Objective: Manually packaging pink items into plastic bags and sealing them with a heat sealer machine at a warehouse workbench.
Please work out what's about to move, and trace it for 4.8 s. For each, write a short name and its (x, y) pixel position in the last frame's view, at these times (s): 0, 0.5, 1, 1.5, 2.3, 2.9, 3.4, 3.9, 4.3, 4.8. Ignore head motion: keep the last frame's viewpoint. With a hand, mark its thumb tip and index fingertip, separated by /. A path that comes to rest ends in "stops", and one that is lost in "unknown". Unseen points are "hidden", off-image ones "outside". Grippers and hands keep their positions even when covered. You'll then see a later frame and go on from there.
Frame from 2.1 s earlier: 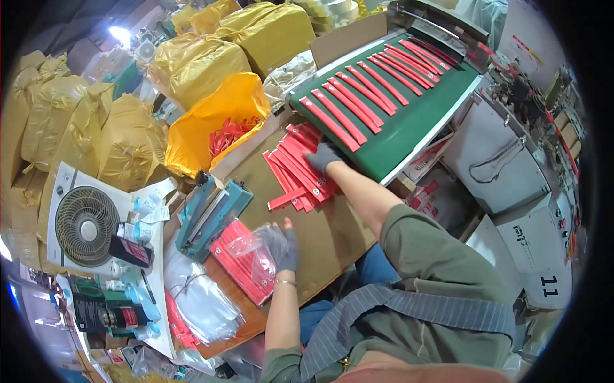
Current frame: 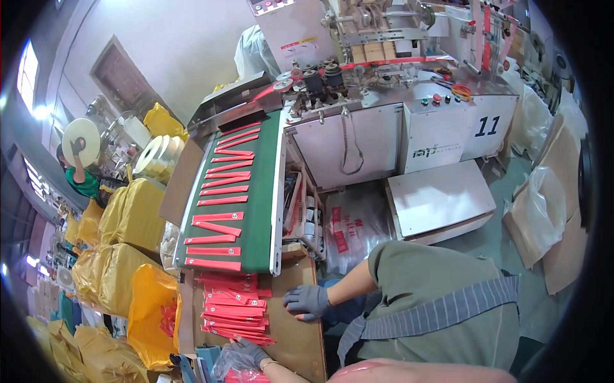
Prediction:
bundle of pink paper sleeves: (234, 308) (234, 308) (234, 308) (234, 308) (229, 346) (308, 366) (349, 353) (329, 349) (236, 346) (241, 341)
clear plastic bag: (233, 361) (234, 361) (237, 369) (241, 369) (233, 375) (251, 382) outside (310, 353) (241, 344) (248, 339)
left hand: (235, 337)/(231, 340) (236, 336)/(231, 340) (242, 342)/(234, 348) (245, 339)/(235, 346) (219, 347)/(217, 345) (295, 368)/(280, 353) (289, 370)/(272, 368) (342, 353)/(341, 367) (231, 371)/(233, 374) (223, 375)/(233, 378)
right hand: (299, 317)/(292, 310) (300, 316)/(293, 309) (229, 220)/(220, 203) (221, 266)/(208, 250) (220, 345)/(221, 339) (265, 381)/(233, 371) (278, 370)/(270, 377) (325, 340)/(322, 332) (218, 324)/(214, 317) (211, 307)/(210, 305)

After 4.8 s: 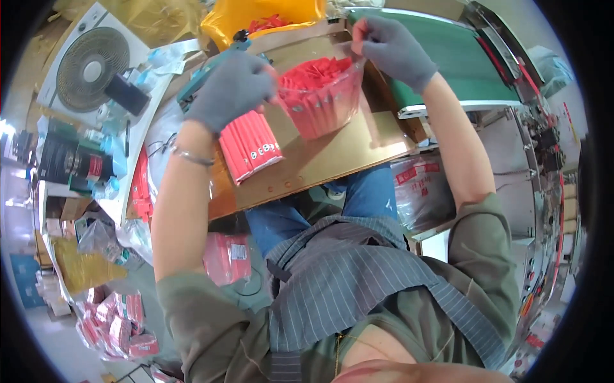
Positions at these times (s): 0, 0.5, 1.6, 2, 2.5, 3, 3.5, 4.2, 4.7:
bundle of pink paper sleeves: (319, 94) (274, 121) (259, 132) (249, 126) (249, 122) (220, 207) (145, 304) hidden hidden
clear plastic bag: (321, 101) (271, 118) (257, 128) (248, 124) (249, 120) (218, 204) (144, 305) hidden hidden
sealed pack of pink sleeves: (249, 146) (249, 146) (249, 146) (249, 146) (249, 146) (219, 221) (150, 311) hidden hidden
teal heat sealer: (206, 75) (206, 75) (207, 84) (218, 92) (219, 87) stops
large plastic bag of pink packs: (227, 259) (227, 259) (227, 259) (227, 259) (227, 259) (227, 259) (221, 287) (222, 266) (205, 262)
left hand: (267, 85)/(264, 98) (241, 78)/(234, 56) (233, 102)/(236, 102) (226, 107)/(222, 109) (215, 139)/(214, 145) (198, 209)/(197, 196) (205, 294)/(214, 302) (216, 300)/(227, 304) (186, 252)/(183, 250)
right hand: (352, 51)/(353, 50) (286, 83)/(296, 69) (211, 38)/(223, 34) (245, 53)/(250, 52) (245, 61)/(260, 54) (223, 206)/(218, 195) (161, 287)/(149, 273) (223, 242)/(205, 235) (271, 173)/(270, 154)

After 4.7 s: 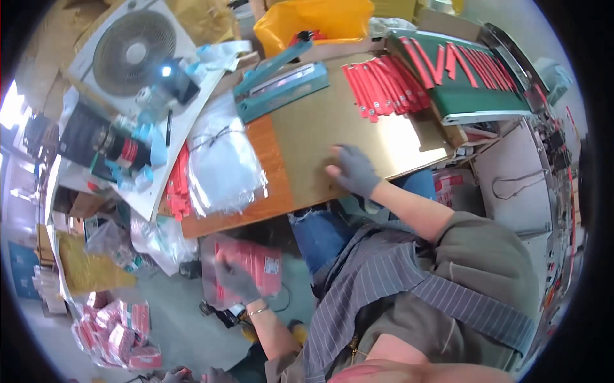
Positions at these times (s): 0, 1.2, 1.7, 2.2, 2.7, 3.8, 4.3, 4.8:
bundle of pink paper sleeves: (382, 88) (382, 88) (382, 88) (382, 88) (382, 88) (382, 88) (364, 94) (351, 102)
clear plastic bag: hidden (327, 188) (378, 176) (372, 183) (361, 187) (298, 113) (301, 111) (302, 116)
left hand: (225, 257)/(221, 256) (348, 184)/(348, 181) (323, 186)/(323, 184) (346, 183)/(332, 166) (340, 187)/(323, 170) (343, 109)/(326, 100) (348, 111)/(332, 100) (339, 81)/(341, 88)
right hand: (330, 175)/(330, 156) (362, 180)/(365, 181) (437, 133)/(433, 146) (383, 161)/(390, 159) (366, 174)/(367, 168) (429, 46)/(440, 43) (384, 81)/(390, 66) (343, 86)/(346, 90)

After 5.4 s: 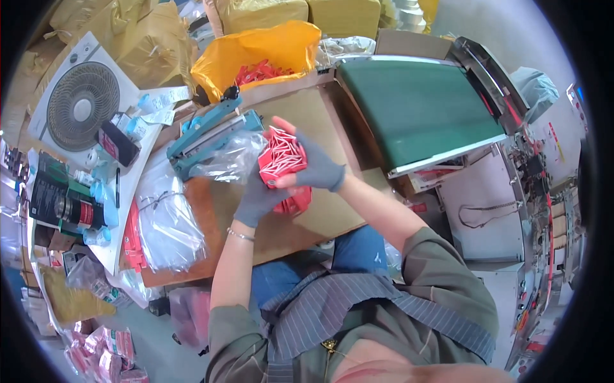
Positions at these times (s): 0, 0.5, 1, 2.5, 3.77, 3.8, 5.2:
teal heat sealer: (213, 137) (213, 137) (213, 137) (213, 137) (214, 141) (216, 141) (230, 143)
bundle of pink paper sleeves: (285, 170) (309, 268) (313, 277) (275, 222) (236, 178) (237, 178) (220, 214)
clear plastic bag: (230, 158) (243, 191) (258, 225) (275, 212) (235, 176) (236, 176) (221, 212)
clear plastic bag: hidden hidden hidden (300, 260) (236, 211) (236, 211) (302, 205)
left hand: (297, 192)/(280, 156) (255, 224)/(269, 215) (270, 257)/(270, 260) (256, 171)/(255, 163) (222, 172)/(224, 171) (221, 171)/(224, 171) (294, 210)/(287, 214)
right hand: (279, 184)/(276, 126) (275, 226)/(259, 218) (286, 227)/(265, 221) (286, 186)/(290, 162) (240, 103)/(245, 102) (240, 103)/(245, 102) (311, 199)/(324, 191)

